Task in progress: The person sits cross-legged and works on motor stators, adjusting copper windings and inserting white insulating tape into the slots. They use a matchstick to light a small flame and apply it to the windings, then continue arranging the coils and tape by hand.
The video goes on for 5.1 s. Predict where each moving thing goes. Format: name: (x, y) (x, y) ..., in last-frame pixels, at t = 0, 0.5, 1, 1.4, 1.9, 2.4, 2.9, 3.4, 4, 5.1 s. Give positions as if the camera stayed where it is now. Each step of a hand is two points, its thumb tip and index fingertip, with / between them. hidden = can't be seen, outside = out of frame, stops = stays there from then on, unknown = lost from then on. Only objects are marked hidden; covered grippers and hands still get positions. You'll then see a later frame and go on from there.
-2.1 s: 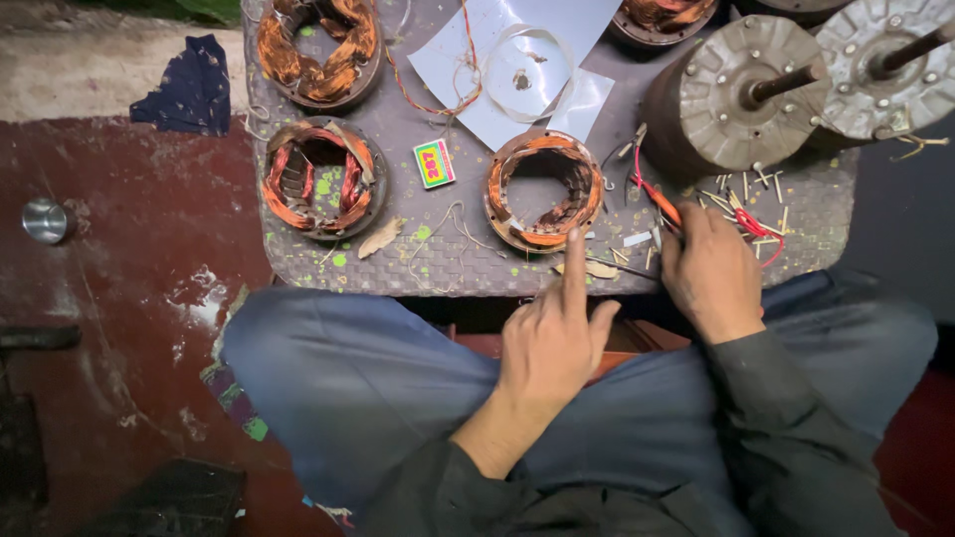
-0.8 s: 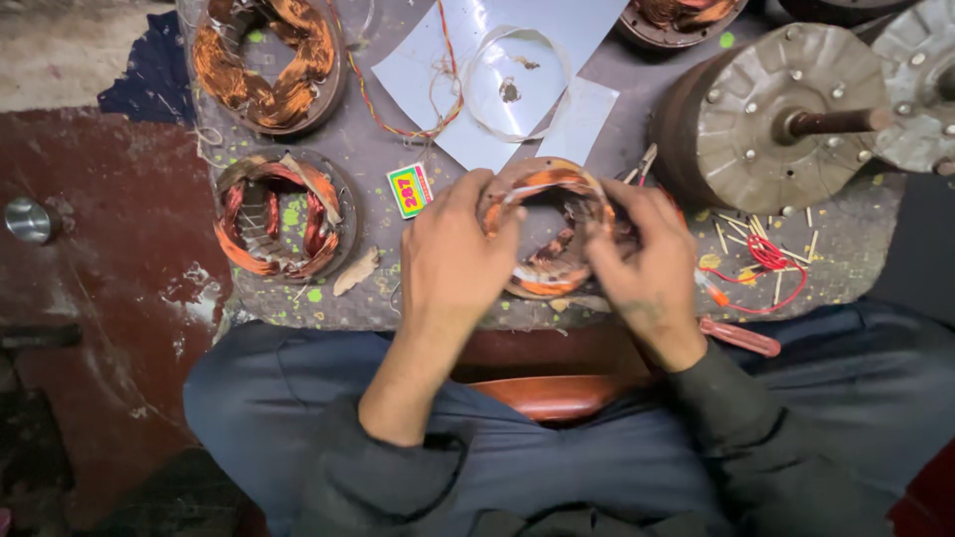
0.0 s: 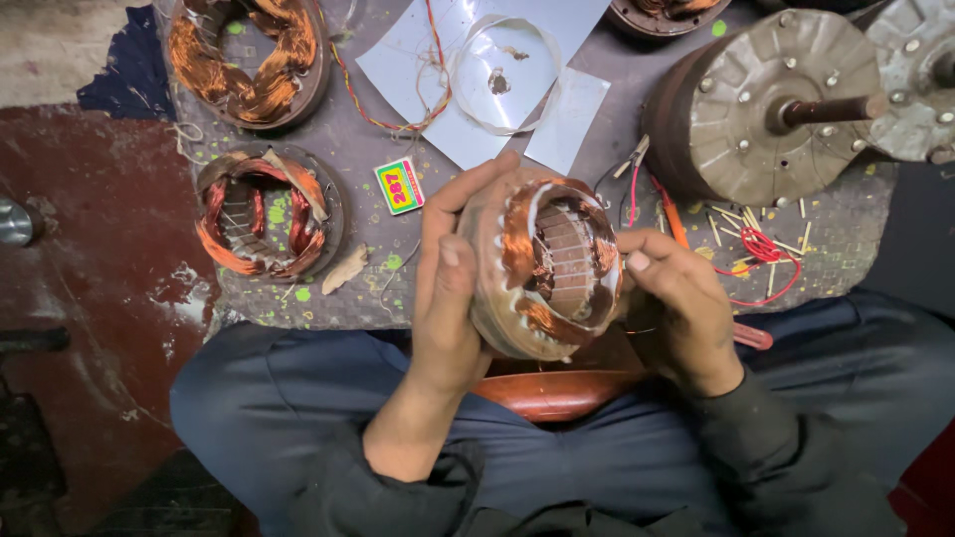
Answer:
motor stator with copper windings and white insulation: (543, 265) (531, 291) (536, 299) (536, 280) (541, 286) (541, 281) (536, 281) (544, 280) (519, 271) (509, 265)
left hand: (449, 244)/(495, 172) (435, 253)/(497, 191) (453, 232)/(522, 197) (461, 213)/(519, 188) (476, 217)/(524, 193) (483, 228)/(517, 189) (472, 218)/(517, 187) (460, 215)/(508, 194) (416, 207)/(486, 198) (390, 217)/(456, 192)
right hand: (641, 262)/(600, 251) (632, 287)/(599, 258) (626, 304)/(556, 248) (611, 269)/(555, 252) (591, 282)/(548, 247) (602, 260)/(564, 251) (607, 257)/(565, 252) (622, 268)/(568, 244) (605, 268)/(560, 239) (589, 263)/(572, 230)

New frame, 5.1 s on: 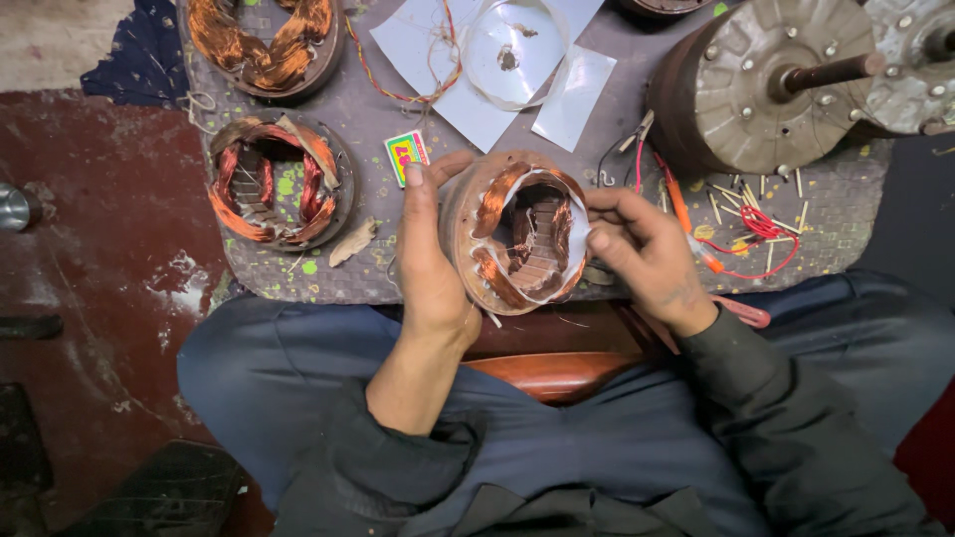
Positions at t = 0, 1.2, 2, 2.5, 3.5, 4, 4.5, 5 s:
motor stator with copper windings and white insulation: (516, 234) (534, 229) (551, 240) (542, 233) (529, 197) (524, 185) stops
left hand: (403, 177)/(467, 159) (405, 174)/(487, 147) (427, 192)/(501, 145) (405, 171)/(500, 150) (428, 171)/(467, 154) (433, 177)/(455, 152) (444, 179)/(420, 141) (465, 193)/(452, 173)
right hand: (595, 234)/(578, 204) (593, 238)/(596, 204) (606, 273)/(640, 213) (640, 273)/(636, 206) (599, 194)/(587, 159) (596, 190)/(589, 150) (592, 209)/(584, 175) (578, 241)/(571, 223)

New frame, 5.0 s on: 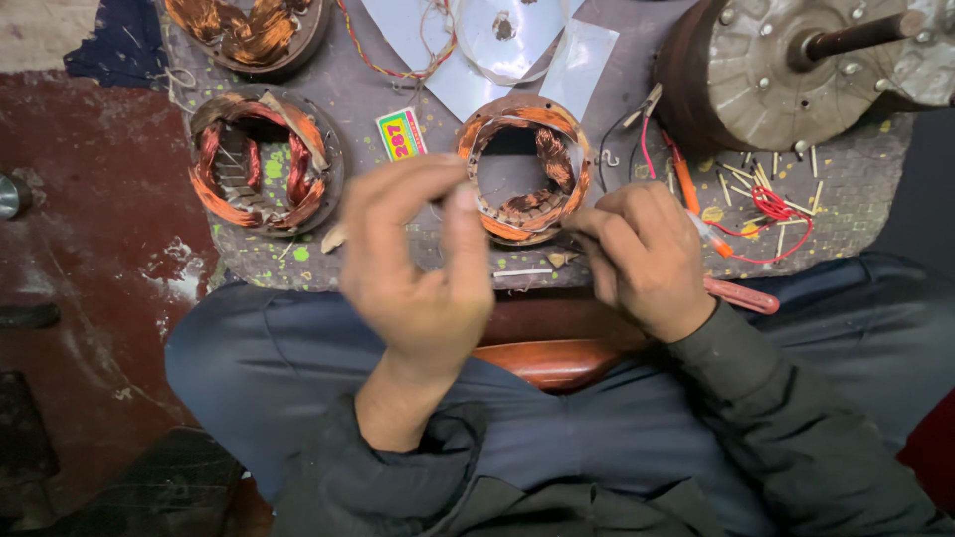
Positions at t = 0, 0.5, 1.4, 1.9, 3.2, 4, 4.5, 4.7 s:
left hand: (465, 185)/(451, 163) (576, 230)/(560, 205) (504, 187)/(521, 181) (443, 239)/(454, 194) (408, 183)/(395, 142) (543, 308)/(552, 286) (532, 280)/(554, 257) (538, 285)/(576, 258)
right hand: (583, 233)/(576, 214) (619, 193)/(618, 180) (604, 202)/(604, 189) (571, 229)/(569, 183) (859, 136)/(830, 166) (646, 337)/(644, 286) (678, 231)/(624, 217) (658, 239)/(617, 241)

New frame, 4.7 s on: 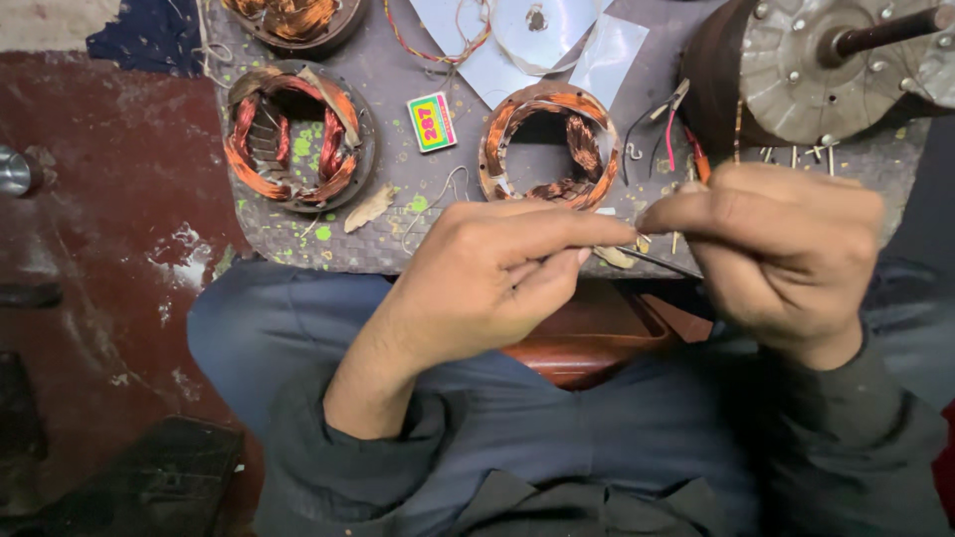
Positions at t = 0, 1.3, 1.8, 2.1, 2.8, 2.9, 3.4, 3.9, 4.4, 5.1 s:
motor stator with copper windings and white insulation: (548, 149) (548, 149) (548, 149) (548, 149) (548, 149) (548, 149) (557, 169) (577, 191) (497, 170) (514, 184)
left hand: (575, 252)/(616, 225) (514, 189)/(537, 184) (393, 114)/(397, 95) (414, 118)/(400, 85) (540, 157)/(487, 50) (550, 170)/(516, 55) (540, 132)/(530, 35) (474, 178)/(518, 122) (337, 145)/(463, 138) (333, 165)/(447, 122)
right hand: (695, 211)/(656, 210) (747, 150)/(734, 136) (729, 175)/(732, 165) (633, 199)/(617, 160) (633, 175)/(658, 161) (613, 186)/(644, 148) (610, 193)/(606, 153) (662, 229)/(638, 157) (652, 228)/(652, 183) (653, 226)/(667, 219)

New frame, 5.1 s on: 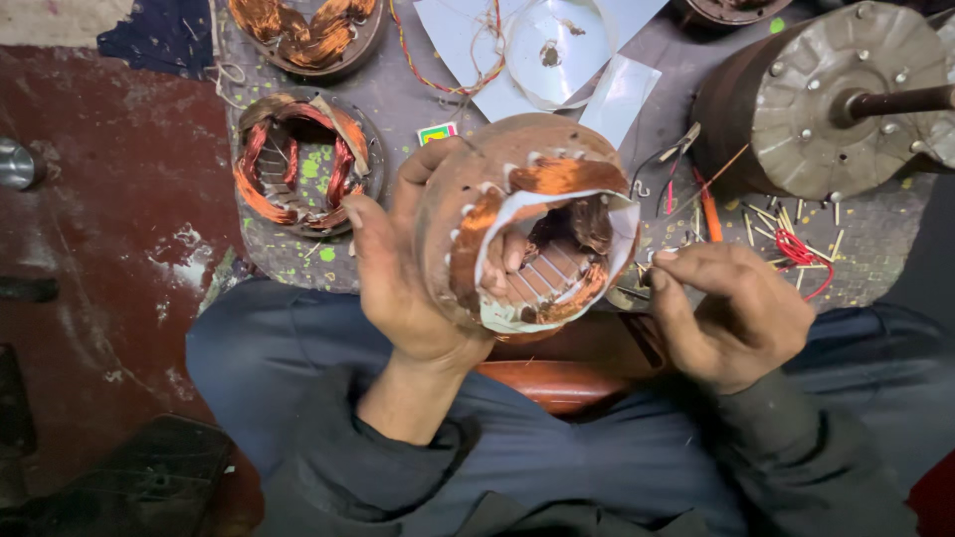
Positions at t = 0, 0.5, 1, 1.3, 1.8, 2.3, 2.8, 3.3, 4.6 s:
motor stator with copper windings and white insulation: (528, 224) (498, 214) (500, 203) (513, 209) (496, 210) (526, 234) (551, 245) (556, 251) (586, 272)
left hand: (342, 195)/(461, 152) (324, 195)/(446, 158) (342, 192)/(450, 158) (350, 193)/(461, 149) (306, 223)/(421, 160) (328, 218)/(478, 174) (369, 226)/(483, 173) (388, 240)/(481, 176) (504, 250)/(539, 197)
right hand: (664, 264)/(680, 259) (722, 275)/(747, 267) (576, 334)/(574, 321) (580, 343)/(581, 332) (585, 310)/(583, 309) (620, 296)/(618, 258) (615, 334)/(614, 220) (636, 328)/(608, 229) (622, 272)/(638, 204)

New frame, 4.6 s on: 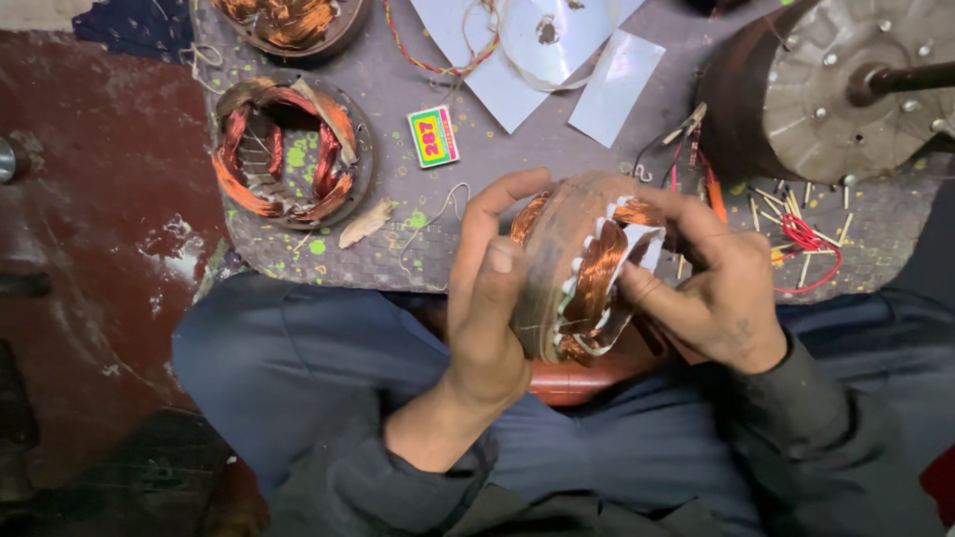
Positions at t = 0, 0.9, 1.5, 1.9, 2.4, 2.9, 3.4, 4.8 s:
motor stator with copper windings and white insulation: (585, 267) (587, 307) (587, 298) (587, 298) (576, 244) (540, 192) (568, 131) (582, 156)
left hand: (498, 245)/(535, 188) (413, 248)/(543, 181) (402, 218)/(551, 177) (415, 226)/(558, 177) (400, 174)/(529, 126) (442, 132)/(494, 127) (556, 140)/(519, 73) (575, 219)/(519, 117)
right hand: (622, 265)/(638, 194) (708, 338)/(689, 245) (696, 351)/(686, 254) (692, 354)/(688, 248) (659, 261)/(653, 167) (581, 197)/(578, 161) (601, 140)/(615, 100) (606, 216)/(645, 149)

